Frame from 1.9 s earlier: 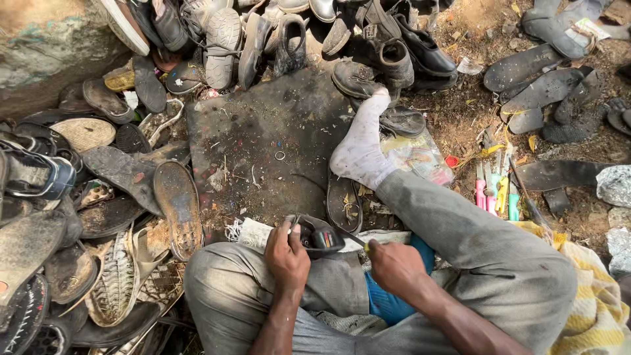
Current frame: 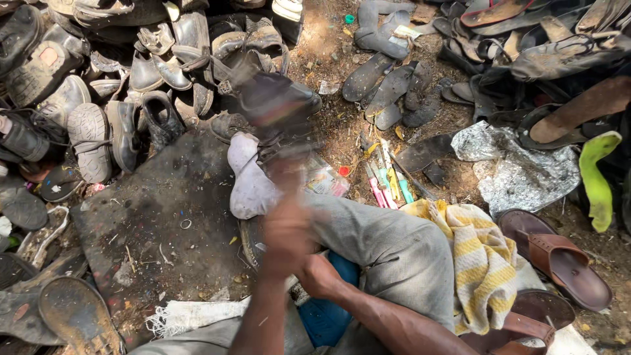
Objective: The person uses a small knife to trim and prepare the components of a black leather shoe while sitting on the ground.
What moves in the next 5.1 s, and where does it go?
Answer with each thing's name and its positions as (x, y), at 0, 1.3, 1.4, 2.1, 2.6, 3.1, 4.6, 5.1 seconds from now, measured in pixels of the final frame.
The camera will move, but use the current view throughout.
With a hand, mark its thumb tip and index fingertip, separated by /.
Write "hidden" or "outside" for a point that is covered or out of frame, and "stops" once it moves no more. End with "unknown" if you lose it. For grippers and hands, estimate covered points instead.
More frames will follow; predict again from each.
small knife with yellow handle: hidden (269, 272) (271, 269) (266, 272) (270, 270) (239, 261) (260, 278) (252, 276)
black leather shoe: (161, 120) (161, 120) (161, 120) (65, 226) (199, 240) (213, 236) (226, 235) (234, 243)
left hand: (319, 213)/(321, 216) (137, 202)/(118, 183) (137, 151)/(141, 126) (67, 232)/(66, 254) (192, 270)/(194, 266) (216, 265)/(211, 264) (246, 256)/(246, 255) (243, 255)/(247, 252)
right hand: (292, 269)/(289, 268) (284, 281)/(285, 276) (284, 279)/(287, 275) (278, 280)/(283, 281) (283, 284)/(286, 277) (252, 271)/(251, 261) (259, 283)/(263, 280) (247, 280)/(254, 280)

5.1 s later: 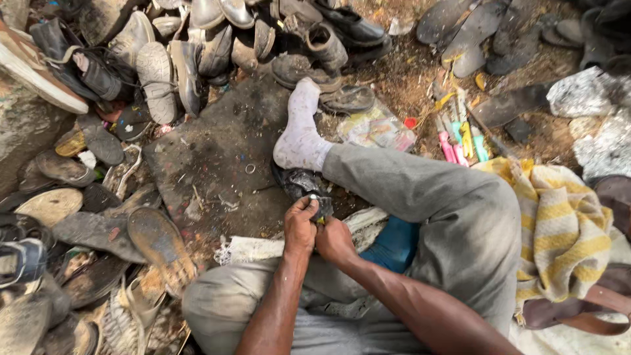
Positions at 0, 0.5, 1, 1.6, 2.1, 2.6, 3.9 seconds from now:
small knife with yellow handle: (321, 221) (324, 232) (333, 214) (332, 221) (328, 191) (319, 203) (341, 218)
black leather shoe: (304, 189) (309, 189) (314, 173) (319, 185) (309, 191) (299, 197) (313, 189)
left hand: (314, 200)/(318, 197) (307, 216)/(314, 208) (339, 185)/(334, 185) (313, 207)/(316, 206) (319, 185)/(316, 180) (312, 182)/(308, 179) (325, 190)/(309, 188)
right hand: (317, 224)/(322, 225) (323, 237)/(324, 237) (333, 226)/(339, 227) (333, 229)/(337, 228) (330, 197)/(332, 195) (320, 210)/(324, 210) (343, 226)/(348, 229)

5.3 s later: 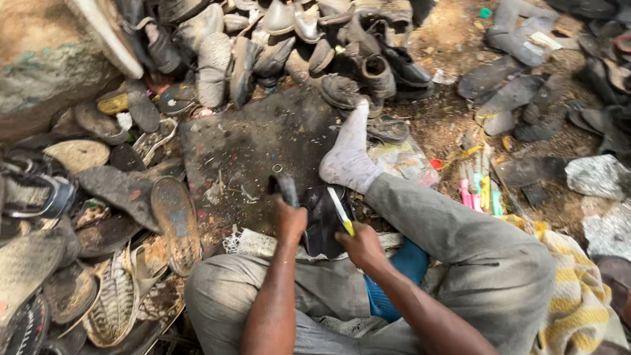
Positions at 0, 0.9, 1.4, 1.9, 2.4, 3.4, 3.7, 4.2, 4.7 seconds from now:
small knife with yellow handle: (341, 212) (337, 228) (335, 236) (318, 228) (313, 237) (374, 208) (379, 212) (374, 75) (301, 198)
black leather shoe: (314, 217) (323, 226) (308, 231) (300, 253) (290, 265) hidden hidden hidden hidden
black shoe sole: hidden hidden (339, 206) (339, 206) (339, 206) (345, 208) (295, 218) hidden hidden
dusty brown leather shoe: (377, 77) (377, 77) (377, 77) (377, 77) (377, 77) (377, 77) (377, 77) (377, 77) (298, 175)
left hand: (300, 216)/(285, 201) (320, 190)/(311, 195) (296, 194)/(290, 199) (301, 238)/(294, 239) (310, 255)/(304, 256) (338, 212)/(337, 224) (273, 234)/(279, 235) (289, 184)/(275, 171) (282, 183)/(292, 183)
right hand: (336, 235)/(345, 237) (335, 199)/(334, 197) (350, 247)/(341, 239) (343, 246)/(339, 246) (337, 249)/(331, 249) (382, 229)/(381, 214) (387, 232)/(384, 216) (371, 89)/(380, 73) (296, 209)/(307, 207)

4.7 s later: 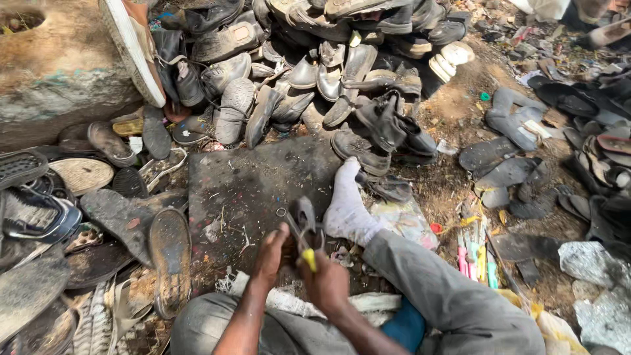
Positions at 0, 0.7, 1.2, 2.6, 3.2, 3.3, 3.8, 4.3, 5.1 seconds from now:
small knife with yellow handle: (307, 250) (358, 291) (334, 254) (320, 262) (307, 284) (308, 286) (333, 287) (344, 284) (349, 286)
dusty brown leather shoe: (306, 225) (314, 238) (303, 241) (309, 238) (311, 243) (313, 244) (324, 251) (335, 247) (352, 262)
left hand: (290, 231)/(299, 232) (318, 268)/(310, 267) (318, 254)/(306, 258) (312, 251)/(305, 255) (309, 248)/(305, 248) (309, 248)/(305, 252) (333, 280)/(322, 280) (352, 256)/(343, 259) (342, 268)/(343, 267)
right hand: (301, 262)/(311, 260) (363, 312)/(354, 312) (342, 268)/(344, 261) (321, 262)/(320, 271) (306, 285)/(309, 288) (310, 296)/(313, 301) (330, 288)/(327, 293) (343, 295)/(344, 293) (347, 288)/(349, 286)

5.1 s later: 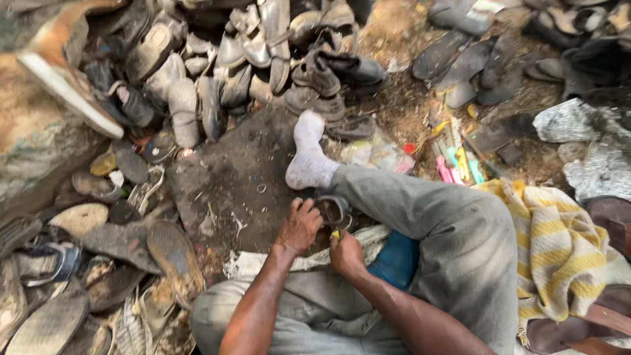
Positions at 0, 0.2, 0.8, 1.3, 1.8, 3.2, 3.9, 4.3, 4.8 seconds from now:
small knife with yellow handle: (335, 233) (333, 216) (321, 233) (320, 255) (318, 212) (324, 241) (333, 269) (316, 222) (324, 227)
dusty brown leather shoe: (329, 210) (323, 206) (303, 209) (290, 209) (294, 208) (295, 206) (305, 218) (289, 224) (278, 229)
left hand: (316, 220)/(318, 218) (323, 225)/(320, 228) (306, 211)/(303, 216) (290, 211)/(290, 217) (309, 243)/(300, 243) (312, 228)/(307, 232) (295, 227)/(301, 217) (295, 241)/(286, 243) (275, 234)/(291, 240)
right hand: (333, 235)/(336, 233) (335, 221)/(337, 222) (325, 242)/(328, 240) (329, 266)/(330, 262) (320, 216)/(323, 214) (329, 250)/(333, 249) (334, 280)/(339, 284) (322, 233)/(311, 223) (316, 235)/(310, 226)

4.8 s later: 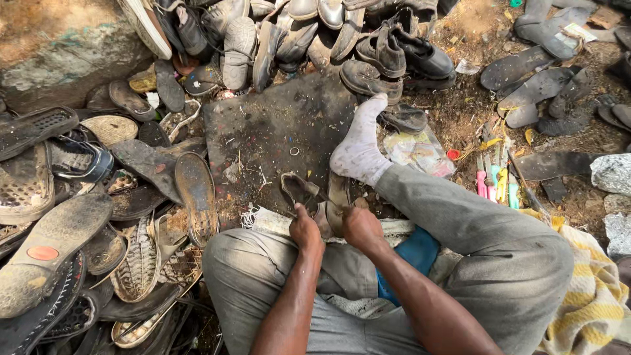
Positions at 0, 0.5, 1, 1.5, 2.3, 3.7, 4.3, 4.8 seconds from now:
small knife with yellow handle: (355, 211) (365, 220) (375, 229) (374, 219) (372, 204) (397, 116) (393, 126) (365, 196)
dusty brown leather shoe: (306, 200) (315, 200) (279, 232) (326, 191) (321, 182) hidden hidden hidden
small dusty black shoe: (403, 118) (403, 118) (403, 118) (403, 118) (403, 118) (403, 118) (382, 110) (314, 178)
left hand: (302, 204)/(314, 215) (323, 210)/(311, 213) (292, 247)/(284, 237) (352, 204)/(334, 196) (322, 209)/(318, 195) (277, 162)/(269, 158) (314, 158)/(313, 161) (297, 164)/(294, 166)
right hand: (346, 216)/(341, 206) (337, 220)/(347, 223) (390, 246)/(381, 240) (380, 233)/(380, 231) (378, 216)/(372, 202) (396, 132)/(403, 128) (393, 145)/(402, 134) (367, 212)/(370, 210)

